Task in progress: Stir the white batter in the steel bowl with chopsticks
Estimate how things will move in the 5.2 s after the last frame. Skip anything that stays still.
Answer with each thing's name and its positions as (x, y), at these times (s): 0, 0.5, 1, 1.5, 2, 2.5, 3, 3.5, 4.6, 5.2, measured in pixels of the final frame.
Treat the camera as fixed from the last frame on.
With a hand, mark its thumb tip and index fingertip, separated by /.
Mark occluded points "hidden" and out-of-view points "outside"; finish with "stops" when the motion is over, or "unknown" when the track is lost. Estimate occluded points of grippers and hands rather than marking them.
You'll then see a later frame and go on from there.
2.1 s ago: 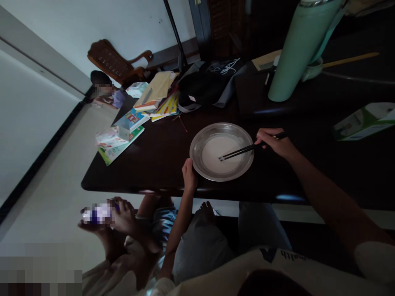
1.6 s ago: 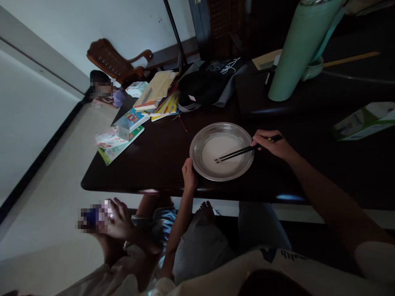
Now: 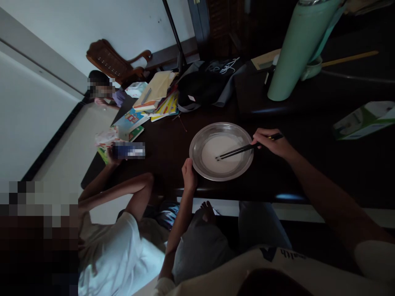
pair of black chopsticks: (249, 147) (248, 144) (256, 141) (256, 143) (252, 146) (248, 146) (250, 142) (256, 141) (249, 143) (255, 143)
right hand: (252, 135)/(254, 145) (252, 135)/(252, 142) (258, 128)/(258, 140) (258, 129)/(258, 142) (254, 133)/(255, 145) (252, 135)/(252, 143) (254, 132)/(254, 141) (259, 127)/(258, 140) (253, 133)/(254, 141) (257, 128)/(257, 141)

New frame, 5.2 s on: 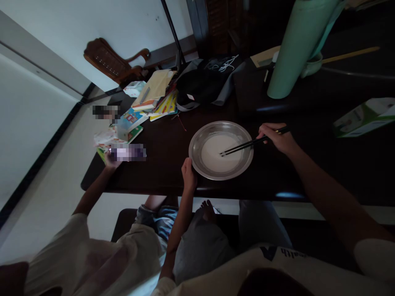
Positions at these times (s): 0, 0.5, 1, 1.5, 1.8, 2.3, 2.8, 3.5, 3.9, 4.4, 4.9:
right hand: (257, 127)/(257, 139) (250, 135)/(251, 142) (251, 134)/(251, 141) (256, 127)/(256, 138) (251, 132)/(252, 140) (257, 126)/(257, 137) (255, 128)/(255, 139) (255, 128)/(255, 138) (255, 127)/(255, 138) (255, 129)/(255, 140) (251, 134)/(251, 142)

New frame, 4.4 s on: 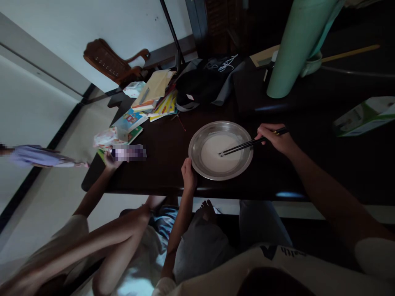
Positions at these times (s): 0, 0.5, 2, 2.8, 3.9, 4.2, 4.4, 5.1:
right hand: (255, 128)/(255, 140) (250, 133)/(251, 142) (254, 130)/(255, 142) (253, 130)/(254, 142) (256, 127)/(255, 139) (249, 134)/(250, 141) (254, 130)/(255, 141) (256, 128)/(256, 138)

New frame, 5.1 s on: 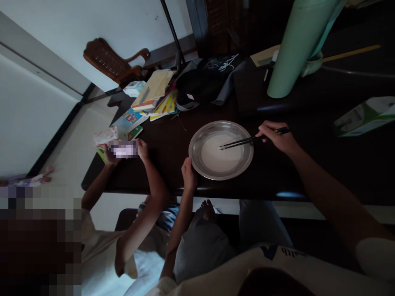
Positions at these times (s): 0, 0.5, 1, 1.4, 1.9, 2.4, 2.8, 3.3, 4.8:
pair of black chopsticks: (254, 139) (255, 142) (248, 146) (250, 147) (245, 146) (249, 140) (248, 141) (254, 141) (248, 143)
right hand: (256, 128)/(256, 138) (257, 128)/(257, 141) (250, 135)/(251, 144) (251, 134)/(252, 145) (248, 136)/(249, 144) (251, 131)/(251, 139) (250, 133)/(251, 141) (255, 127)/(255, 140) (250, 134)/(251, 141)

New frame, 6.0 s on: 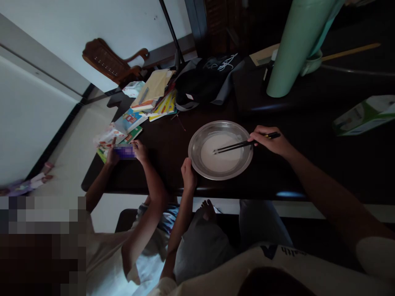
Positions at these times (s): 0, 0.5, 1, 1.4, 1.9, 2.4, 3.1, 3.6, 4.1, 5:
pair of black chopsticks: (247, 144) (254, 140) (254, 142) (255, 143) (249, 147) (247, 142) (250, 145) (248, 141) (253, 137) (251, 143)
right hand: (250, 134)/(250, 141) (257, 126)/(257, 138) (256, 128)/(256, 140) (257, 128)/(257, 142) (251, 134)/(252, 144) (250, 134)/(251, 141) (252, 132)/(253, 143) (251, 132)/(252, 140) (256, 126)/(255, 136) (253, 131)/(253, 141)

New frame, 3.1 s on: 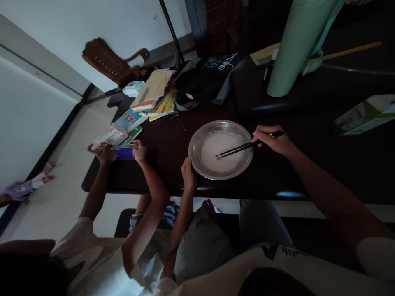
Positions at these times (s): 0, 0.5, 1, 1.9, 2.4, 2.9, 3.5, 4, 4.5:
pair of black chopsticks: (251, 145) (249, 141) (254, 136) (251, 143) (246, 145) (247, 142) (257, 139) (251, 143) (248, 145)
right hand: (252, 132)/(253, 142) (251, 132)/(252, 140) (256, 126)/(256, 136) (253, 131)/(253, 140) (250, 134)/(250, 142) (250, 133)/(251, 141) (258, 125)/(258, 138) (253, 130)/(253, 142) (251, 132)/(252, 142)

